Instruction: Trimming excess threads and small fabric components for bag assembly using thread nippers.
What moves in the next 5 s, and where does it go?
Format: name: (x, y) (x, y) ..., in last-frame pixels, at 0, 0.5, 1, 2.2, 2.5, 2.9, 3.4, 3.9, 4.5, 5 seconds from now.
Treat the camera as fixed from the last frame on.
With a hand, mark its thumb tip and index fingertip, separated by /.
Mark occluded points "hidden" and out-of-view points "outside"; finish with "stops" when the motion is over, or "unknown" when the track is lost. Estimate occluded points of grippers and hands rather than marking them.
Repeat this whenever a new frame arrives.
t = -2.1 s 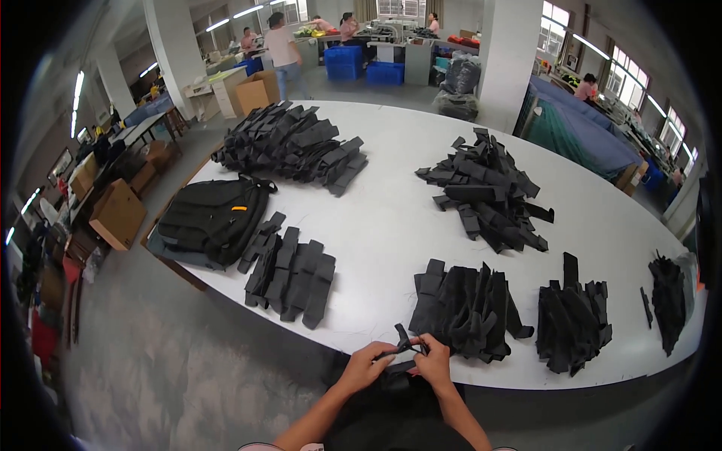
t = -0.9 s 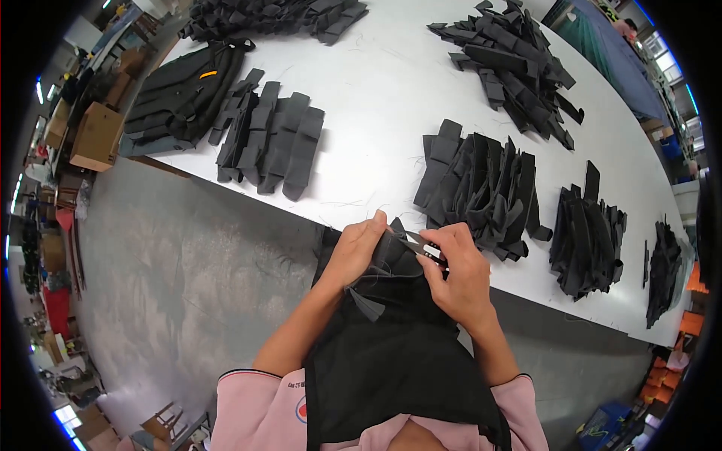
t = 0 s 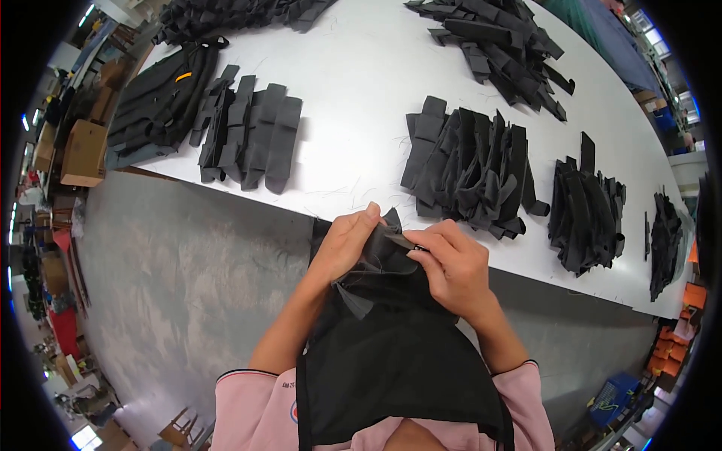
dark gray fabric strap: (379, 250) (373, 260) (371, 269) (369, 272) (370, 271) (369, 271) (406, 216) (377, 209) (372, 206) (354, 198)
thread nippers with orange loop: (411, 244) (399, 249) (406, 240) (402, 267) (397, 267) (402, 254) (441, 256) (421, 255) (416, 249) (397, 245)
left hand: (373, 203)/(385, 234) (376, 209)/(387, 243) (383, 217)/(388, 252) (388, 222)/(391, 254) (389, 222)/(392, 253) (373, 222)/(380, 248) (390, 230)/(385, 200) (386, 242)/(376, 209) (383, 237)/(370, 207) (349, 208)/(376, 203)
right hand: (415, 251)/(414, 233) (409, 264)/(401, 252) (415, 268)/(405, 260) (414, 275)/(409, 260) (409, 273)/(403, 260) (410, 262)/(406, 246) (433, 245)/(427, 237) (421, 265)/(427, 237) (412, 261)/(417, 238) (387, 258)/(391, 240)

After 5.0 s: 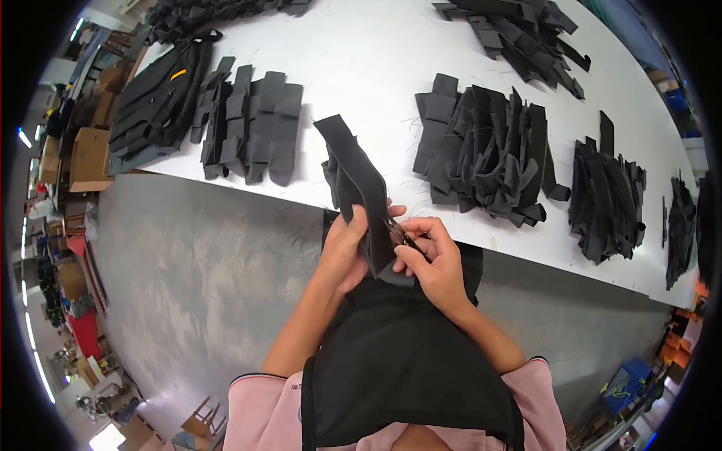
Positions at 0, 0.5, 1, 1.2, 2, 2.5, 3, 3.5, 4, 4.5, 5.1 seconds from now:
dark gray fabric strap: (359, 192) (354, 207) (355, 213) (356, 210) (359, 199) (357, 200) (360, 206) (368, 211) (361, 204) (344, 209) (349, 213)
thread nippers with orange loop: (407, 240) (398, 262) (387, 274) (392, 276) (385, 245) (416, 243) (408, 244) (415, 247) (396, 240) (379, 263) (368, 258)
left hand: (353, 204)/(383, 195) (323, 201)/(378, 175) (324, 194)/(375, 170) (324, 195)/(372, 169) (335, 203)/(384, 185) (333, 202)/(372, 193) (334, 206)/(373, 203) (345, 209)/(378, 207) (343, 205)/(367, 206) (346, 210)/(346, 228) (349, 208)/(359, 238)
right hand: (397, 254)/(401, 234) (396, 269)/(399, 251) (388, 282)/(391, 265) (395, 282)/(396, 268) (388, 255)/(389, 236) (414, 251)/(421, 234) (414, 250)/(416, 235) (415, 257)/(418, 241) (399, 254)/(400, 237) (377, 265)/(379, 250) (370, 264)/(370, 248)

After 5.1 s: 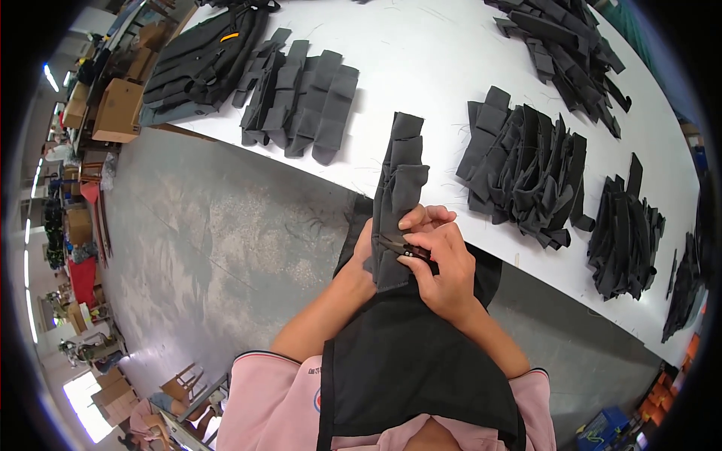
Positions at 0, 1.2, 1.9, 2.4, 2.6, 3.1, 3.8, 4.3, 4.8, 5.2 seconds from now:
dark gray fabric strap: (397, 201) (411, 207) (415, 212) (417, 214) (414, 212) (419, 216) (422, 217) stops
thread nippers with orange loop: (407, 249) (408, 248) (414, 250) (411, 253) (411, 254) (410, 255) (416, 259) (423, 266) (425, 267) (419, 267)
left hand: (397, 196)/(403, 227) (409, 209)/(409, 235) (414, 216)/(425, 225) (416, 218)/(428, 228) (419, 219)/(431, 227) (428, 221)/(433, 236) (430, 223)/(440, 237) (431, 219)/(424, 241) (422, 210)/(422, 242) (414, 217)/(432, 241)
right hand: (407, 255)/(412, 239) (424, 257)/(422, 238) (424, 256)/(423, 241) (420, 256)/(419, 246) (418, 258)/(417, 248) (429, 267)/(423, 251) (428, 262)/(428, 253) (421, 279)/(424, 261) (424, 273)/(433, 258) (421, 270)/(425, 259)

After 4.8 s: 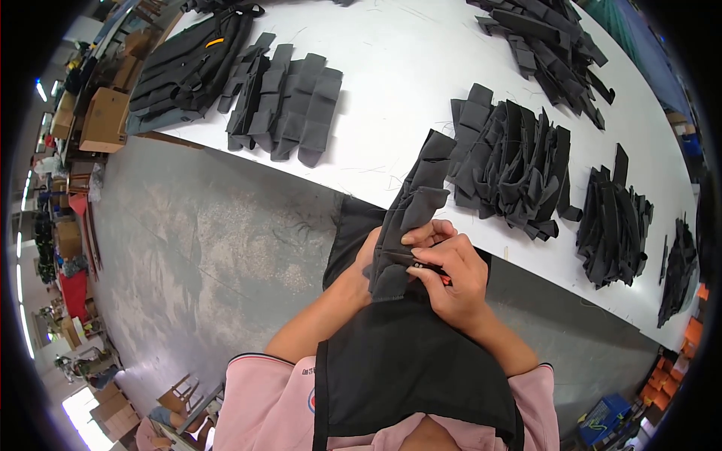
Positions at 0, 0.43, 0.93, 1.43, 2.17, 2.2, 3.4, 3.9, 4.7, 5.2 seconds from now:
dark gray fabric strap: (411, 214) (412, 217) (406, 211) (413, 200) (386, 203) (385, 203) (394, 195) (399, 211) (406, 222) (411, 225)
thread nippers with orange loop: (415, 263) (409, 263) (416, 268) (414, 265) (393, 255) (393, 255) (405, 259) (457, 225) (454, 222) (437, 217)
left hand: (409, 206)/(411, 237) (401, 214)/(420, 237) (404, 209)/(428, 217) (385, 191)/(412, 200) (391, 201)/(390, 229) (391, 202)/(390, 230) (371, 195)/(410, 204) (399, 203)/(399, 180) (406, 210)/(406, 188) (415, 219)/(412, 196)
right hand: (414, 268)/(422, 253) (411, 266)/(414, 254) (393, 271)/(401, 254) (391, 263)/(400, 259) (396, 262)/(398, 241) (397, 262)/(398, 242) (399, 248)/(414, 248) (455, 232)/(466, 211) (449, 222)/(454, 211) (436, 221)/(437, 206)

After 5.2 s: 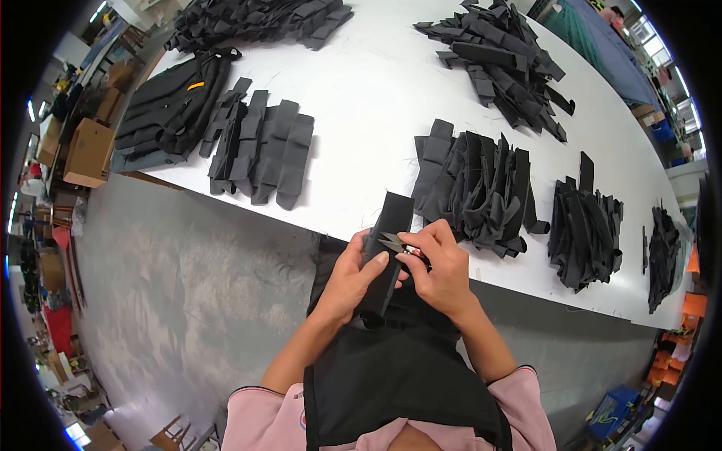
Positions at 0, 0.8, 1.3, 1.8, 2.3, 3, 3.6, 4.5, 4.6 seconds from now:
dark gray fabric strap: (384, 257) (389, 261) (377, 240) (366, 231) (390, 253) (380, 254) (383, 246) (387, 254) (389, 253)
thread nippers with orange loop: (406, 248) (429, 224) (432, 225) (433, 225) (426, 219) (427, 249) (403, 244) (418, 256) (412, 266)
left hand: (386, 251)/(383, 231) (391, 242)/(393, 219) (391, 251)/(391, 218) (382, 247)/(391, 219) (397, 252)/(401, 242) (390, 247)/(394, 242) (392, 249)/(391, 243) (395, 254)/(394, 246) (394, 258)/(397, 249)
right hand: (405, 251)/(405, 238) (423, 229)/(429, 216) (428, 229)/(432, 220) (422, 232)/(431, 215) (408, 211)/(412, 213) (419, 251)/(424, 240) (401, 250)/(403, 233) (397, 250)/(406, 249) (396, 254)/(403, 250)

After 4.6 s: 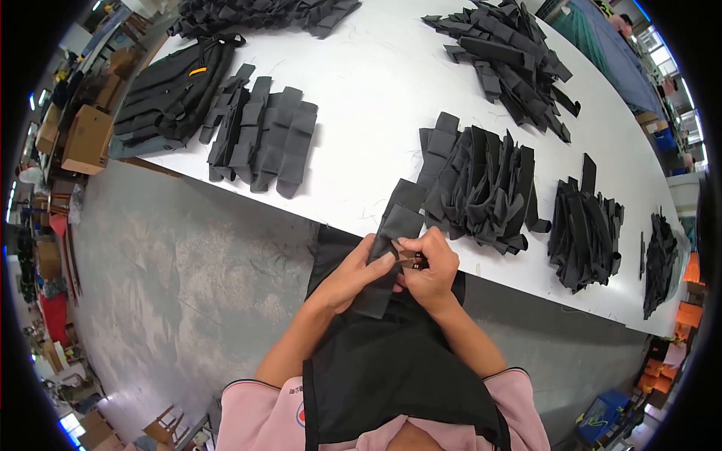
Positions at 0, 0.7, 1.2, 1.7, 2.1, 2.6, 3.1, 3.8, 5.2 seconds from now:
dark gray fabric strap: (389, 246) (373, 260) (377, 268) (377, 270) (377, 270) (364, 229) (368, 233) (375, 234) (379, 235)
thread nippers with orange loop: (413, 259) (402, 251) (400, 258) (400, 260) (404, 260) (415, 268) (408, 256) (416, 261) (415, 224)
left hand: (395, 251)/(398, 242) (384, 264)/(384, 262) (390, 275)/(386, 275) (391, 277)/(387, 277) (391, 275)/(385, 278) (366, 228)/(374, 229) (366, 227)/(379, 225) (372, 230)/(386, 229) (381, 243)/(378, 220)
right hand: (397, 247)/(405, 243) (395, 257)/(397, 239) (405, 268)/(402, 253) (405, 268)/(402, 251) (408, 269)/(407, 255) (414, 273)/(419, 259) (400, 259)/(405, 245) (407, 264)/(413, 252) (419, 232)/(426, 217)

